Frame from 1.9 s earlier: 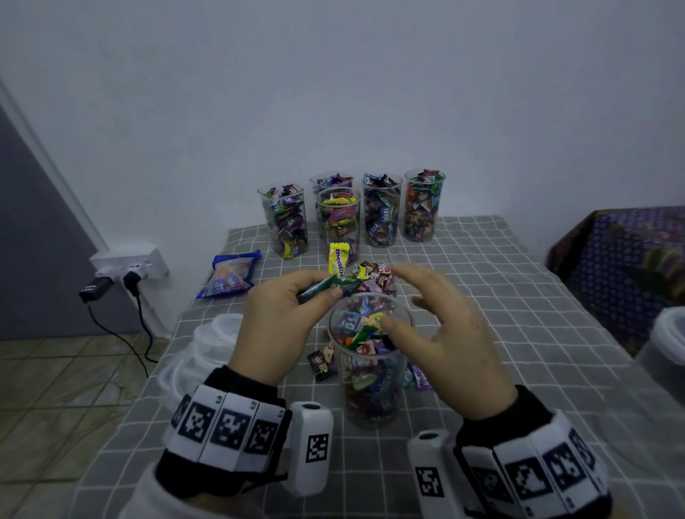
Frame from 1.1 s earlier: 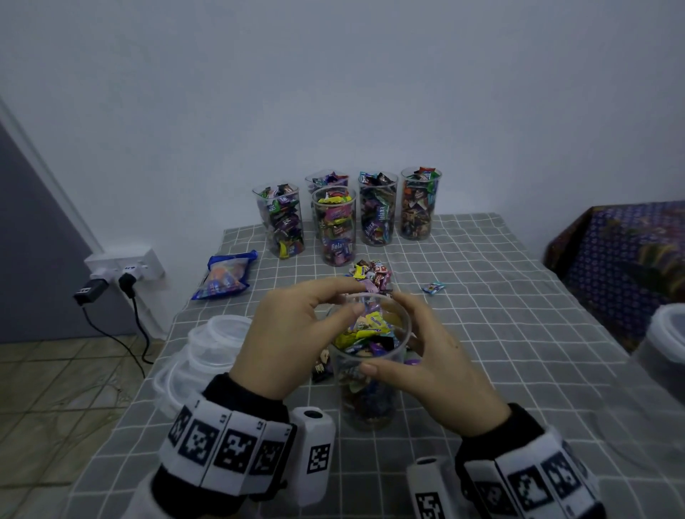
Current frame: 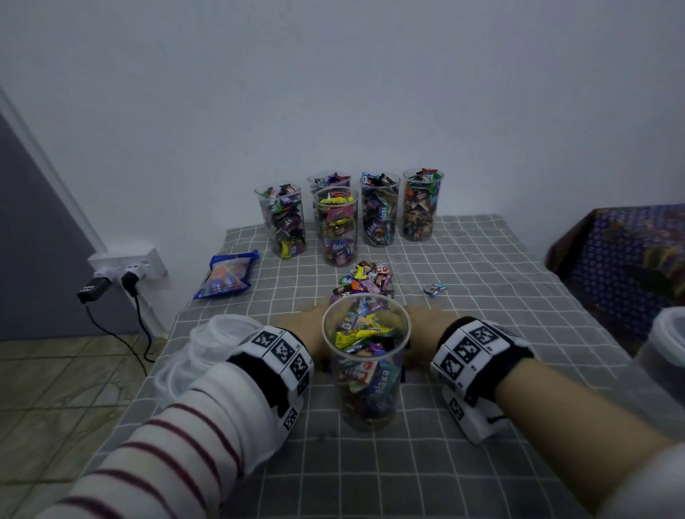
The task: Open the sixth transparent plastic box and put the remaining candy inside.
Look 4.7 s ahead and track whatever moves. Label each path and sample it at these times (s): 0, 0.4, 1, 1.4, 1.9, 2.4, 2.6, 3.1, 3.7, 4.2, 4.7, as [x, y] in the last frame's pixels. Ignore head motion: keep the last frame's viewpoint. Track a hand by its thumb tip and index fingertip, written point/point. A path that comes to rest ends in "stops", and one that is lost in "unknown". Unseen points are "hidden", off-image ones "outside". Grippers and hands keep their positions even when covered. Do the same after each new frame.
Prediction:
handful of wrapped candies: hidden hidden hidden [321, 301] [321, 277] [316, 267] [343, 282] [366, 305] [371, 343] hidden hidden
handful of wrapped candies: hidden hidden hidden [407, 280] [367, 287] [360, 339] [360, 339] hidden hidden hidden hidden
right hand: [401, 361]/[382, 322] [393, 345]/[390, 337] [398, 326]/[390, 318] [398, 286]/[390, 270] [374, 299]/[345, 279] [368, 345]/[369, 276] [372, 376]/[370, 285] [367, 368]/[368, 296] [392, 347]/[372, 297] [414, 300]/[422, 285] [373, 274]/[372, 255]

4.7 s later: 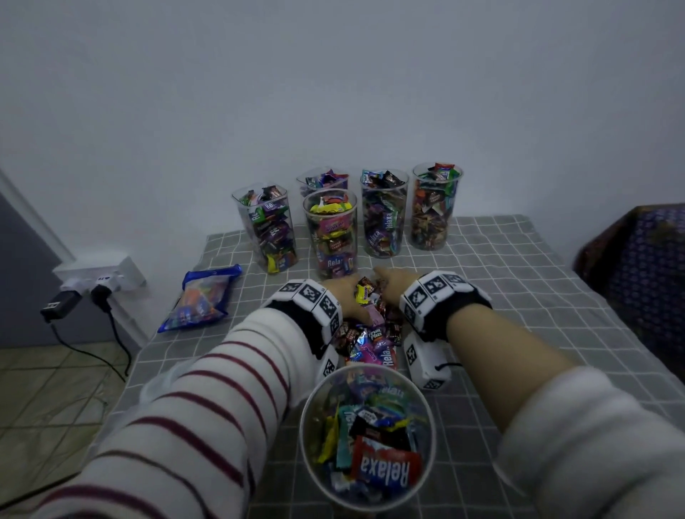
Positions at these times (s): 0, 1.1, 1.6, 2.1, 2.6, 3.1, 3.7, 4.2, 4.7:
clear plastic container: [368, 444] [368, 444] [368, 444] [368, 444] [368, 444] [370, 463] [369, 490] [370, 443] [370, 443]
pile of wrapped candies: [369, 321] [367, 380] [366, 461] [366, 461] [366, 461] [366, 461] [366, 461] [369, 404] hidden
handful of wrapped candies: hidden [333, 336] [329, 323] [312, 326] [313, 338] [366, 397] [361, 431] hidden hidden
handful of wrapped candies: hidden hidden [412, 340] [395, 335] hidden hidden hidden hidden hidden
left hand: [371, 321]/[358, 276] [335, 348]/[338, 343] [337, 326]/[338, 320] [326, 317]/[337, 311] [328, 332]/[342, 326] [393, 413]/[419, 382] [329, 334]/[352, 342] [335, 435]/[342, 372] [317, 419]/[310, 393]
right hand: [377, 296]/[375, 270] [396, 367]/[395, 362] [413, 356]/[411, 352] [406, 346]/[393, 346] [402, 409]/[339, 331] [371, 510]/[367, 373] outside/[369, 385] [395, 463]/[393, 379] [400, 434]/[394, 399]

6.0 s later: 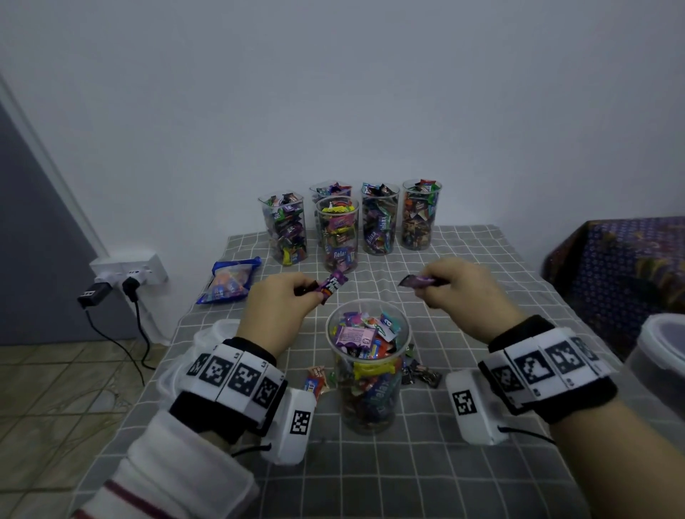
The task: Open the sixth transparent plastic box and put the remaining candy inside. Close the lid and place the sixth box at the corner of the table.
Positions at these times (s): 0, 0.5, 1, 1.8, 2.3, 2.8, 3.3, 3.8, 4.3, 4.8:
clear plastic container: [369, 366] [369, 366] [369, 367] [370, 369] [370, 369] [368, 365] [362, 337] [316, 262] [307, 263] [307, 261]
handful of wrapped candies: [327, 285] [328, 278] [359, 285] [371, 314] hidden hidden hidden hidden hidden hidden
handful of wrapped candies: [420, 281] [374, 301] [370, 328] hidden hidden hidden hidden hidden hidden hidden
left hand: [323, 289]/[324, 289] [323, 281]/[332, 280] [348, 289]/[354, 283] [357, 298]/[364, 285] [362, 309]/[356, 282] [382, 394]/[365, 308] [383, 343]/[361, 282] [337, 248]/[306, 225] [312, 241]/[267, 231] [499, 250]/[475, 215]
right hand: [414, 288]/[416, 293] [375, 309]/[357, 291] [364, 367]/[372, 302] [372, 367]/[364, 311] [377, 385]/[368, 315] [436, 410]/[456, 355] [442, 428]/[454, 377] [451, 432]/[453, 374] [433, 431]/[455, 372] [500, 431]/[489, 373]

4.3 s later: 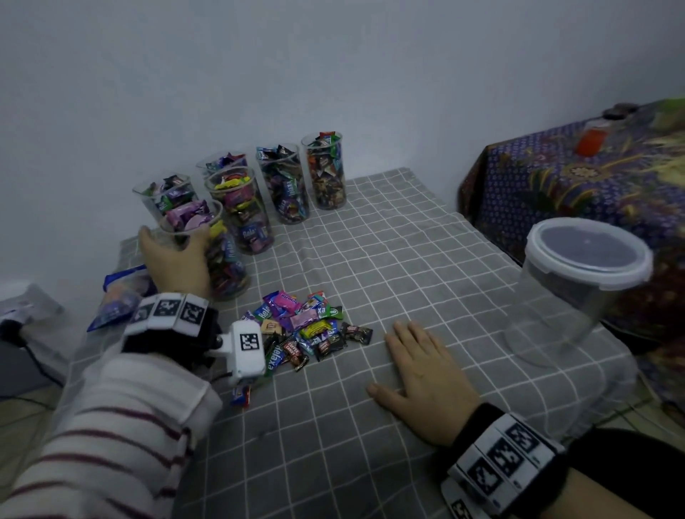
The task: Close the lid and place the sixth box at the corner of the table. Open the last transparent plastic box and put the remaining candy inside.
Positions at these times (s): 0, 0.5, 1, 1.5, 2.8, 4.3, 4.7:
clear plastic container: [563, 297] [563, 297] [567, 298] [524, 267] [308, 359] [319, 362] [317, 356]
round plastic lid: [588, 250] [588, 250] [588, 250] [534, 208] [264, 332] [218, 365] [225, 278]
left hand: [201, 226]/[144, 227] [386, 193]/[359, 159] [578, 292]/[526, 211] [543, 259]/[505, 200] [276, 372]/[269, 279] [284, 362]/[280, 298] [322, 385]/[298, 304]
right hand: [363, 391]/[382, 323] [423, 371]/[414, 314] unknown

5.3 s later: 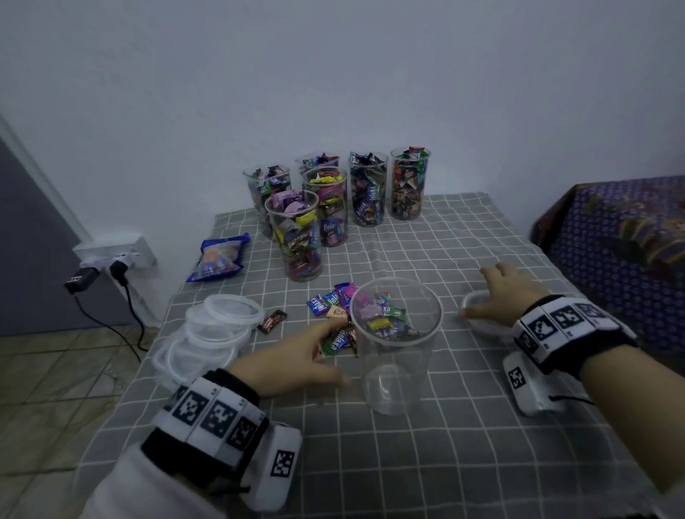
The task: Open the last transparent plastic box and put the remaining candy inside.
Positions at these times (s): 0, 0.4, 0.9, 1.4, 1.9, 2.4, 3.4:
round plastic lid: [487, 312] [488, 304] [490, 292] stops
pile of wrapped candies: [351, 317] [351, 317] [345, 318] [361, 318] [377, 322] [381, 326] [381, 326]
handful of wrapped candies: hidden hidden hidden hidden [343, 315] [347, 266] [348, 255]
handful of wrapped candies: hidden hidden hidden hidden hidden [417, 242] [385, 393]
left hand: [357, 380]/[355, 318] [328, 323]/[302, 300] [349, 341]/[326, 285] [355, 333]/[353, 312] [354, 315]/[343, 318] [350, 263]/[345, 261] [350, 250]/[343, 244]
right hand: [457, 313]/[481, 268] [386, 302]/[383, 262] [351, 311]/[339, 296] [373, 334]/[357, 313] [388, 310]/[388, 309] [406, 250]/[405, 254] [368, 319]/[358, 257]

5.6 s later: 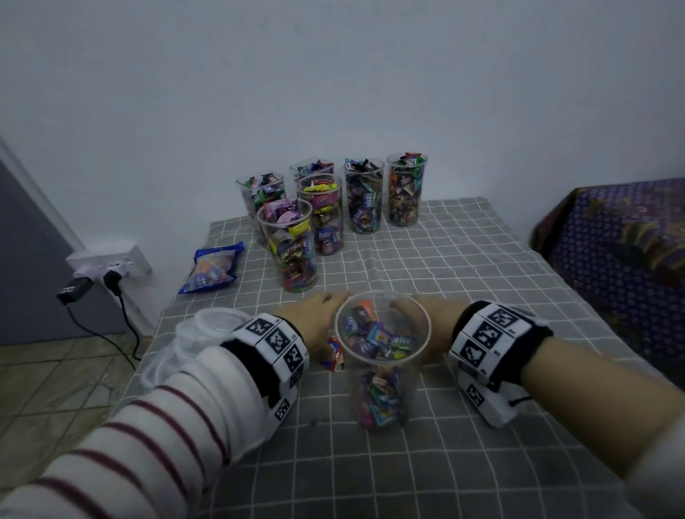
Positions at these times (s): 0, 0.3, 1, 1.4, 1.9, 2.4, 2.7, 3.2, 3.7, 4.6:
clear plastic container: [382, 361] [382, 361] [382, 361] [382, 361] [382, 361] [382, 361] [382, 361] [381, 366] [379, 359] [280, 339]
pile of wrapped candies: [369, 337] [376, 342] [377, 346] [372, 354] stops
handful of wrapped candies: hidden hidden hidden [333, 319] [325, 268] [334, 259] [339, 256] [384, 305] hidden hidden
handful of wrapped candies: hidden hidden hidden [411, 324] [426, 249] [383, 310] [374, 389] hidden hidden hidden
right hand: [404, 371]/[384, 314] [388, 357]/[370, 328] [393, 350]/[385, 341] [398, 332]/[399, 327] [410, 252]/[412, 242] [368, 316]/[359, 299] [369, 323]/[360, 284] [380, 383]/[377, 293] [379, 375]/[387, 296] [406, 348]/[410, 338]

